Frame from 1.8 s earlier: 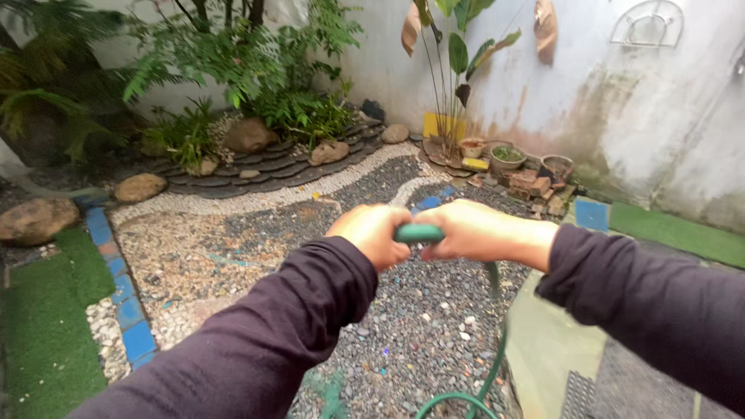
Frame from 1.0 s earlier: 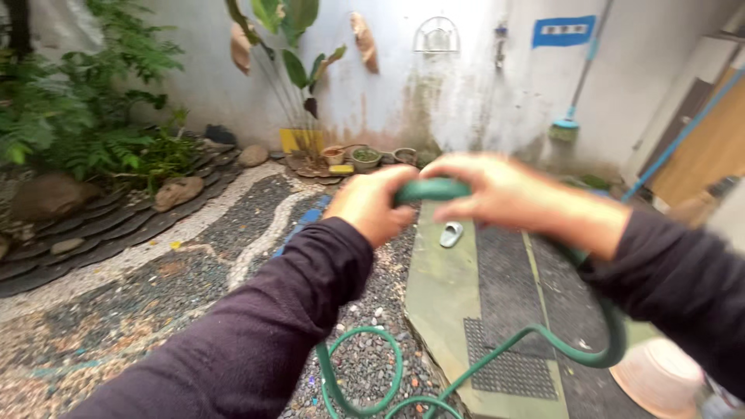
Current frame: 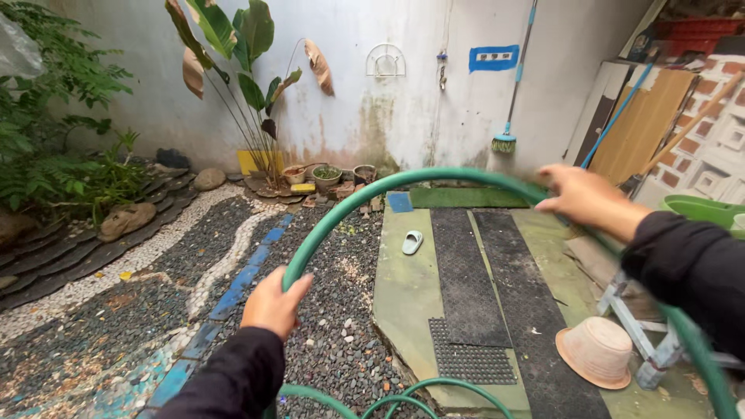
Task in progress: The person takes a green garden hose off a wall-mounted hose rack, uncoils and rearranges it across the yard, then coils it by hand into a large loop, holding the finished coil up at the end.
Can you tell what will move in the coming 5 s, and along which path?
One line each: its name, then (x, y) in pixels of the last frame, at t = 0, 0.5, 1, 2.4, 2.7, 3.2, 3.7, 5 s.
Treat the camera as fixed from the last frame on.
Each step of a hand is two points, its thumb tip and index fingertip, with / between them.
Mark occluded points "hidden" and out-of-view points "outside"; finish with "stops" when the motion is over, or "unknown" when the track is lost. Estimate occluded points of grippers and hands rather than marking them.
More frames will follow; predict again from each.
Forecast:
green garden hose: (419, 175) (415, 150) (437, 126) (347, 105) (326, 169) (365, 282) (348, 201) (375, 252)
left hand: (310, 278)/(303, 289) (316, 260)/(307, 263) (270, 315)/(269, 322) (86, 108)/(133, 147) (179, 230)/(201, 249) (356, 249)/(357, 253) (275, 259)/(281, 261) (369, 268)/(380, 279)
right hand: (529, 209)/(536, 162) (511, 165)/(510, 160) (639, 151)/(680, 120) (479, 344)/(485, 343) (450, 291)/(466, 280) (375, 306)/(368, 262) (506, 348)/(510, 311) (387, 240)/(386, 226)

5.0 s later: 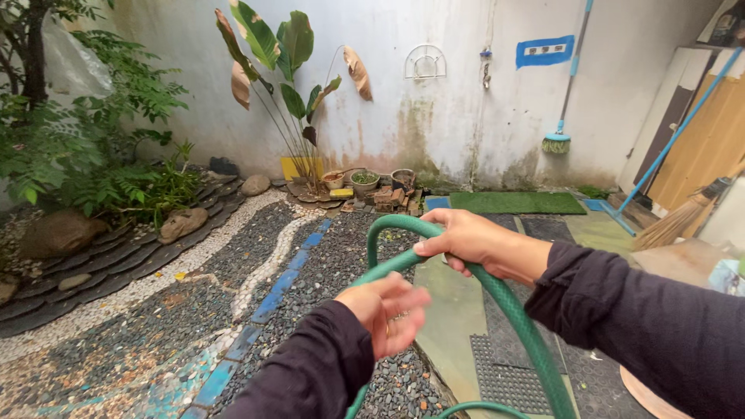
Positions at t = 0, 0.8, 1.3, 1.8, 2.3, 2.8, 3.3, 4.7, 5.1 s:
green garden hose: (402, 262) (369, 243) (351, 227) (366, 206) (315, 98) (300, 191) (269, 241) (320, 281) (313, 255)
left hand: (395, 278)/(407, 290) (327, 217)/(355, 216) (299, 204)/(292, 225) (303, 233)/(304, 211) (187, 182)/(193, 179) (176, 209)/(171, 225) (133, 195)/(133, 208) (333, 247)/(346, 264) (302, 230)/(318, 232)
right hand: (415, 249)/(414, 233) (371, 268)/(367, 219) (398, 261)/(374, 218) (456, 282)/(429, 232) (571, 377)/(579, 384) (521, 297)/(517, 269) (487, 393)/(483, 408) (354, 252)/(326, 236) (346, 222)/(349, 211)

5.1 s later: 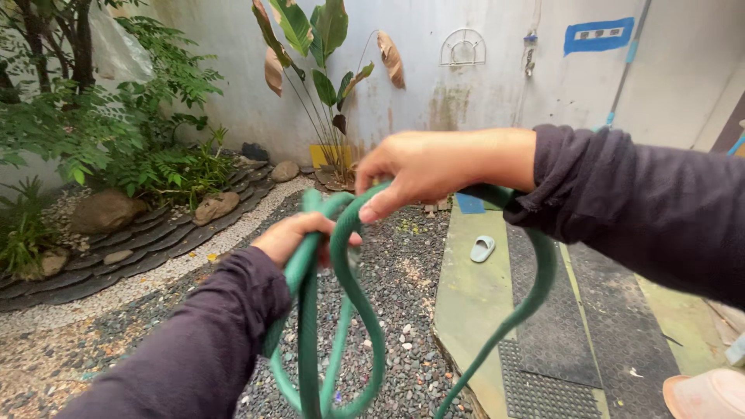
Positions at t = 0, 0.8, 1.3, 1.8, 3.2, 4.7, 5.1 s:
green garden hose: (340, 250) (280, 201) (333, 300) (400, 286) (338, 131) (330, 318) (349, 393)
left hand: (328, 223)/(345, 225) (162, 150)/(159, 142) (284, 182)/(280, 204) (398, 234)/(411, 242) (246, 228)/(294, 178) (190, 209)/(165, 206) (233, 255)/(209, 249)
right hand: (377, 218)/(380, 205) (480, 310)/(485, 310) (482, 258)/(470, 245) (417, 149)/(407, 157) (395, 157)/(466, 104) (499, 281)/(438, 274) (494, 207)/(460, 214)

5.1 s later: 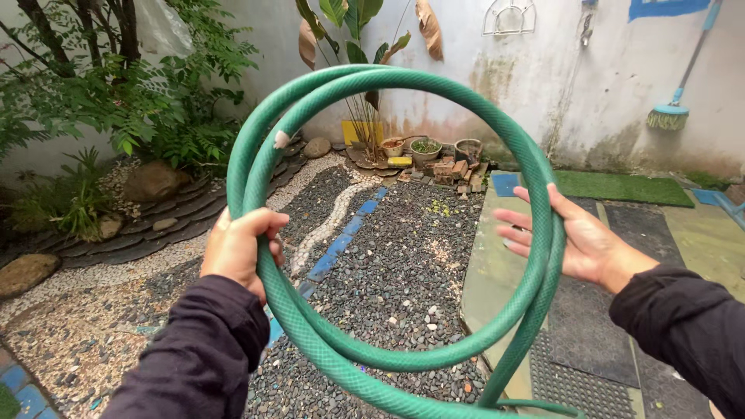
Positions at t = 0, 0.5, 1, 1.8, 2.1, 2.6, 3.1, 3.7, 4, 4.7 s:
green garden hose: (384, 358) (383, 329) (385, 307) (499, 285) (522, 243) (529, 261) (408, 152) (402, 210) (408, 198) (356, 182)
left hand: (279, 219)/(256, 211) (255, 213)/(243, 220) (273, 228)/(260, 229) (360, 318)/(351, 343) (416, 239)/(414, 138) (412, 222)/(418, 179) (340, 176)/(318, 132) (393, 239)/(398, 234) (378, 241)/(380, 232) outside/(2, 155)
right hand: (546, 184)/(507, 191) (574, 217)/(510, 230) (547, 242)/(513, 236) (502, 189)/(492, 185) (470, 224)/(460, 217) (451, 239)/(432, 214) (480, 221)/(473, 199) (443, 227)/(408, 198) (486, 146)/(444, 181) (518, 341)/(534, 351)

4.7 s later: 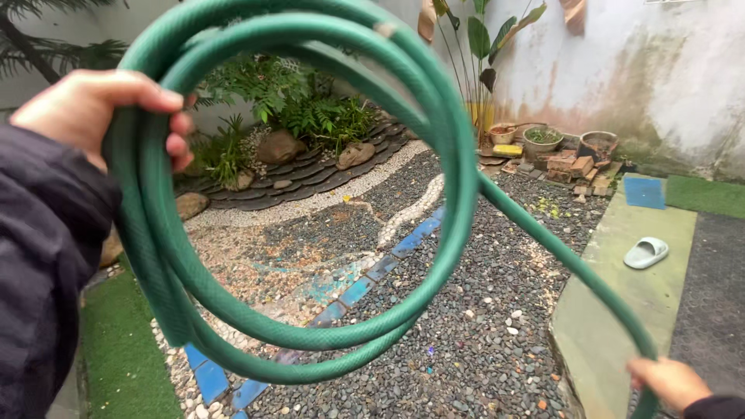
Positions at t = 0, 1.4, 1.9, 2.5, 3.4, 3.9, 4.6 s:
green garden hose: (448, 163) (381, 156) (377, 230) (468, 103) (477, 49) (448, 253) (439, 276)
left hand: (174, 99)/(180, 102) (334, 195)/(328, 191) (276, 161)/(277, 165) (387, 180)/(387, 163) (385, 122)/(381, 98) (363, 89)/(351, 70) (331, 157)/(325, 130)
right hand: (603, 372)/(622, 389) (567, 219)/(570, 224) (617, 327)/(625, 318) (538, 193)/(534, 143) (559, 182)/(567, 148) (566, 230)/(554, 226) (595, 175)/(588, 150)

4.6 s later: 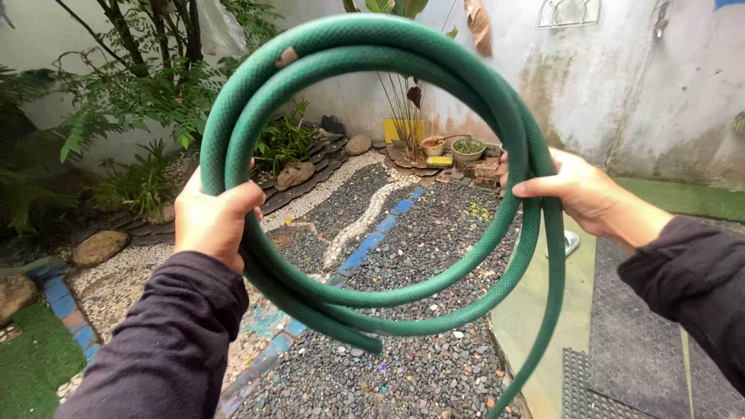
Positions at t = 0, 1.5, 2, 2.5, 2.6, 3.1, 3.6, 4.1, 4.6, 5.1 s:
green garden hose: (384, 297) (394, 292) (430, 261) (461, 255) (469, 255) (472, 236) (466, 222) (462, 216) (410, 200) (436, 151)
left hand: (257, 191)/(249, 164) (287, 238)/(282, 242) (338, 310)/(342, 320) (381, 315)/(392, 334) (388, 309)/(396, 330) (492, 281)/(421, 263) (474, 243)/(478, 245) (450, 151)/(461, 160) (390, 134)/(406, 137) (431, 97)/(446, 100)
right hand: (514, 181)/(506, 158) (545, 214)/(501, 199) (524, 167)/(473, 139) (529, 146)/(452, 154) (508, 138)/(447, 154) (484, 141)/(467, 153) (457, 166)/(453, 175) (462, 171)/(463, 162) (531, 34)/(530, 35) (439, 121)/(434, 90)

